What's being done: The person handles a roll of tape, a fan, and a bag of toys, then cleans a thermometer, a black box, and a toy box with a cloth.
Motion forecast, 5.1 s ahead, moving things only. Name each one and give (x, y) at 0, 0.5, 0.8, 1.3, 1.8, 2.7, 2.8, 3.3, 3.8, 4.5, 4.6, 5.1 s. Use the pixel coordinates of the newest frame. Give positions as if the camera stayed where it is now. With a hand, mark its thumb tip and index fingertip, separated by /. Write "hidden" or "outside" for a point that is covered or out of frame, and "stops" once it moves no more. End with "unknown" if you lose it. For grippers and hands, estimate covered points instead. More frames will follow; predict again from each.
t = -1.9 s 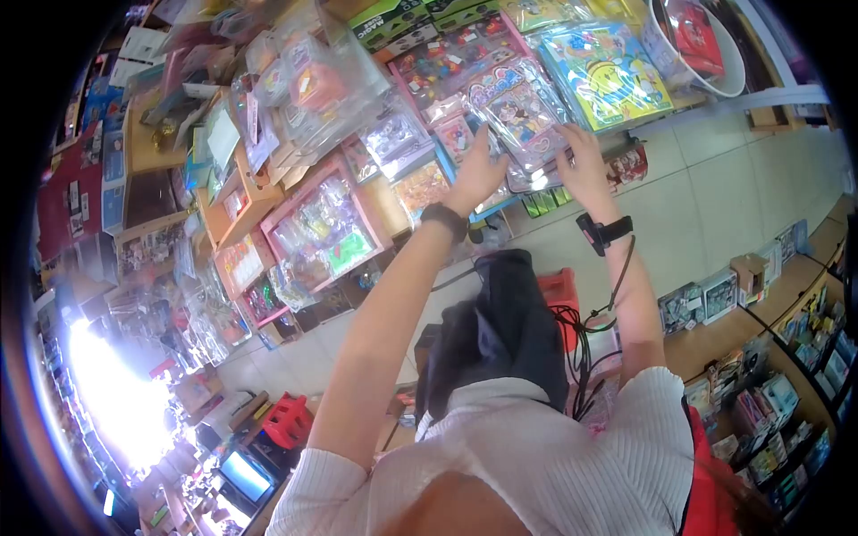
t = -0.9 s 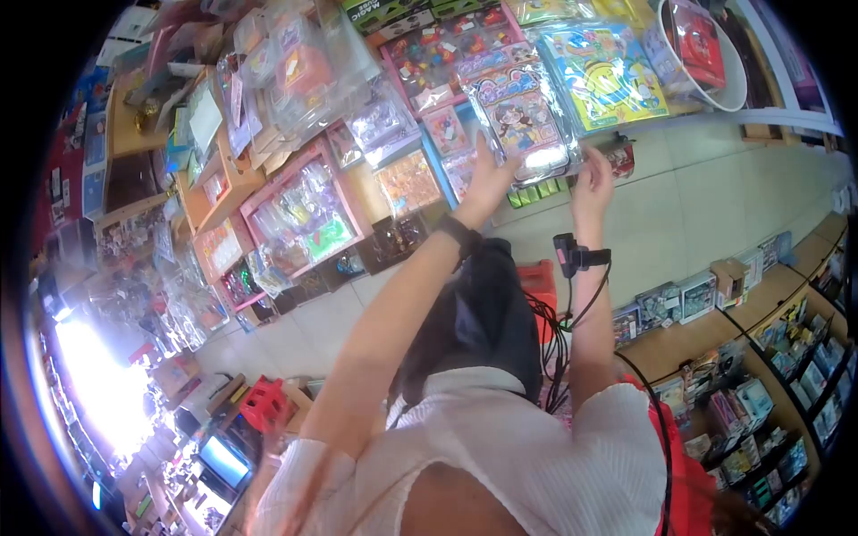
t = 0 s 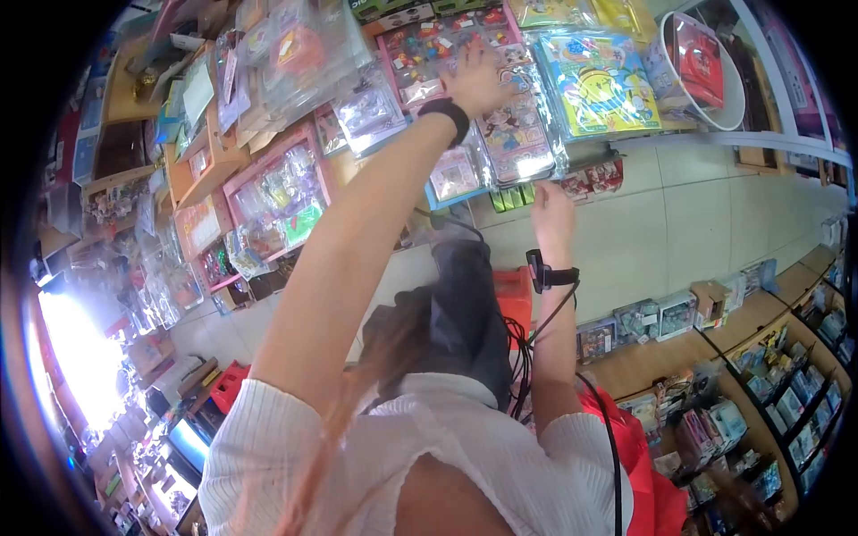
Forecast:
left hand: (515, 85)/(488, 43) (523, 107)/(499, 60) (497, 125)/(458, 94) (501, 188)/(465, 139) (373, 281)/(364, 261) (407, 402)/(411, 401) (394, 389)/(393, 386) (415, 378)/(414, 376) (375, 382)/(368, 378) (425, 380)/(422, 377) (441, 362)/(441, 360) (458, 346)/(459, 341)
right hand: (541, 185)/(539, 179) (538, 180)/(535, 177) (568, 175)/(576, 171) (554, 165)/(565, 152) (496, 231)/(499, 225) (431, 334)/(433, 335) (440, 324)/(446, 321) (451, 209)/(452, 210) (365, 257)/(362, 260) (401, 303)/(403, 300) (415, 280)/(419, 279) (429, 261)/(432, 261)

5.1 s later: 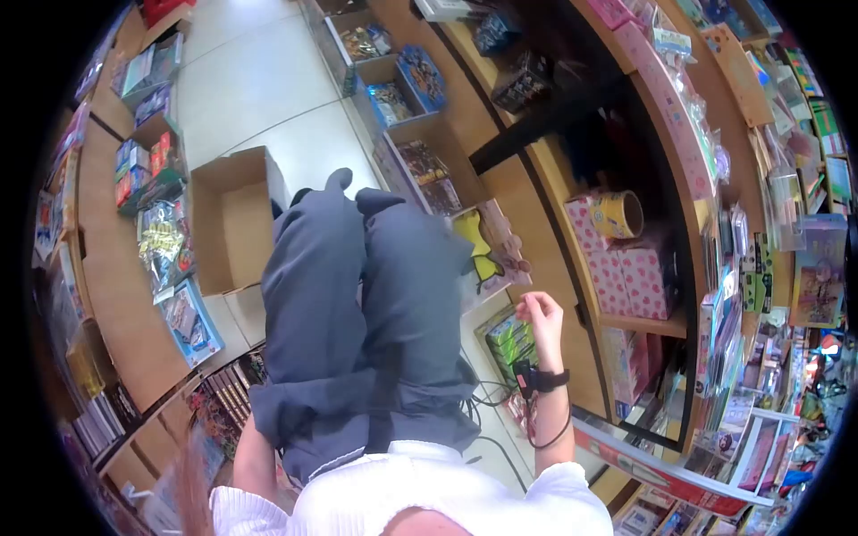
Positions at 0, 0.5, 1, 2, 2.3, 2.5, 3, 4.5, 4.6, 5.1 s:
clear plastic toy bag: hidden hidden hidden hidden hidden hidden (621, 166) (728, 306) (767, 332) (740, 413)
left hand: (296, 358)/(301, 355) (303, 305)/(307, 307) (281, 275)/(284, 281) (206, 210)/(211, 208) (216, 168)/(221, 169) (221, 143)/(227, 143) (329, 72)/(341, 66) (483, 164)/(489, 161) (485, 169)/(492, 166) (433, 135)/(444, 131)
right hand: (528, 286)/(521, 289) (435, 110)/(430, 111) (436, 38)/(436, 38) (596, 114)/(593, 107) (579, 93)/(582, 86) (613, 106)/(598, 100) (634, 206)/(622, 186) (713, 334)/(718, 334) (740, 362)/(752, 361) (725, 408)/(731, 404)

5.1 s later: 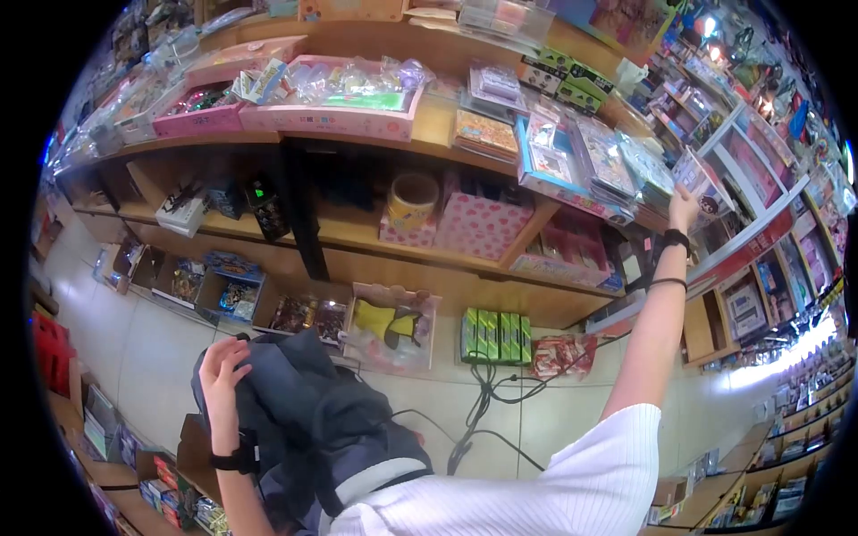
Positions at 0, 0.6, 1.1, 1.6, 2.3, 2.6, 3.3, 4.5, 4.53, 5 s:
black holographic card box: (267, 208) (267, 208) (267, 208) (267, 210) (218, 285) (193, 288) (174, 284) (254, 243) (256, 242) (275, 238)
yellow and gray cloth: (385, 322) (385, 322) (385, 322) (385, 322) (385, 322) (385, 322) (385, 322) (232, 236) (237, 234) (320, 223)
left hand: (229, 350)/(234, 336) (211, 371)/(217, 356) (163, 372)/(166, 357) (126, 290)/(130, 279) (179, 302)/(172, 281) (164, 283)/(161, 285) (161, 277)/(163, 281) (220, 254)/(222, 255) (221, 254)/(222, 255) (206, 251)/(228, 250)
right hand: (677, 191)/(677, 180) (654, 171)/(660, 168) (289, 269)/(285, 259) (238, 220)/(236, 200) (189, 270)/(186, 245) (278, 249)/(278, 246) (383, 336)/(386, 333) (232, 249)/(226, 218) (234, 242)/(233, 210) (305, 234)/(302, 227)

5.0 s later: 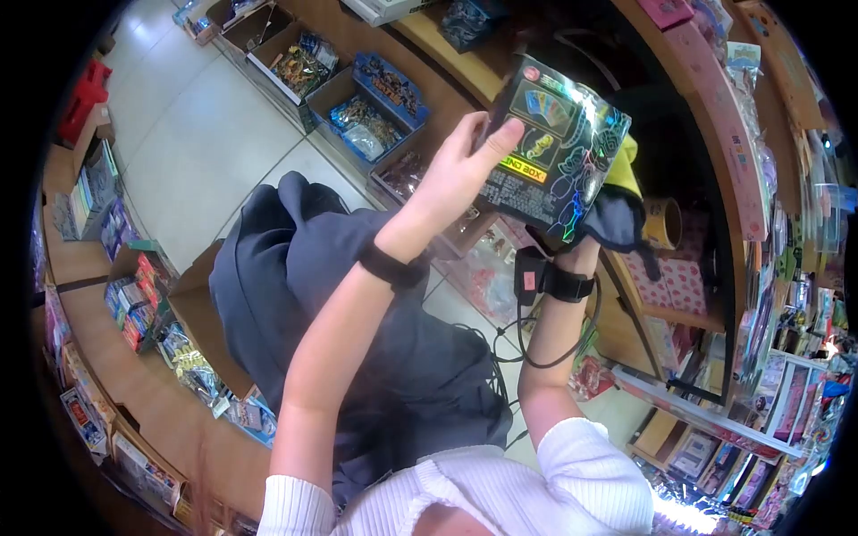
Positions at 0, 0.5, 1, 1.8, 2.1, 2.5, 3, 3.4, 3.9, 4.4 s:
black holographic card box: (552, 150) (559, 169) (535, 190) (574, 313) (581, 332) (526, 315) (473, 235) (570, 217) (602, 172) (604, 169)
yellow and gray cloth: (619, 194) (606, 212) (573, 187) (599, 234) (574, 169) (544, 236) (485, 248) (476, 236) (464, 222) (464, 222)
left hand: (517, 120)/(506, 120) (541, 145)/(502, 82) (476, 115)/(535, 131) (511, 324)/(589, 191) (506, 360)/(567, 215) (478, 334)/(524, 182) (481, 326)/(454, 140) (522, 211)/(526, 169) (486, 211)/(498, 174) (425, 111)/(439, 76)
right hand: (594, 186)/(584, 165) (593, 221)/(576, 192) (574, 226)/(557, 196) (613, 274)/(649, 197) (596, 169)/(602, 132) (571, 281)/(591, 234) (482, 193)/(493, 164) (594, 225)/(589, 176) (607, 179)/(637, 172) (600, 171)/(641, 142)

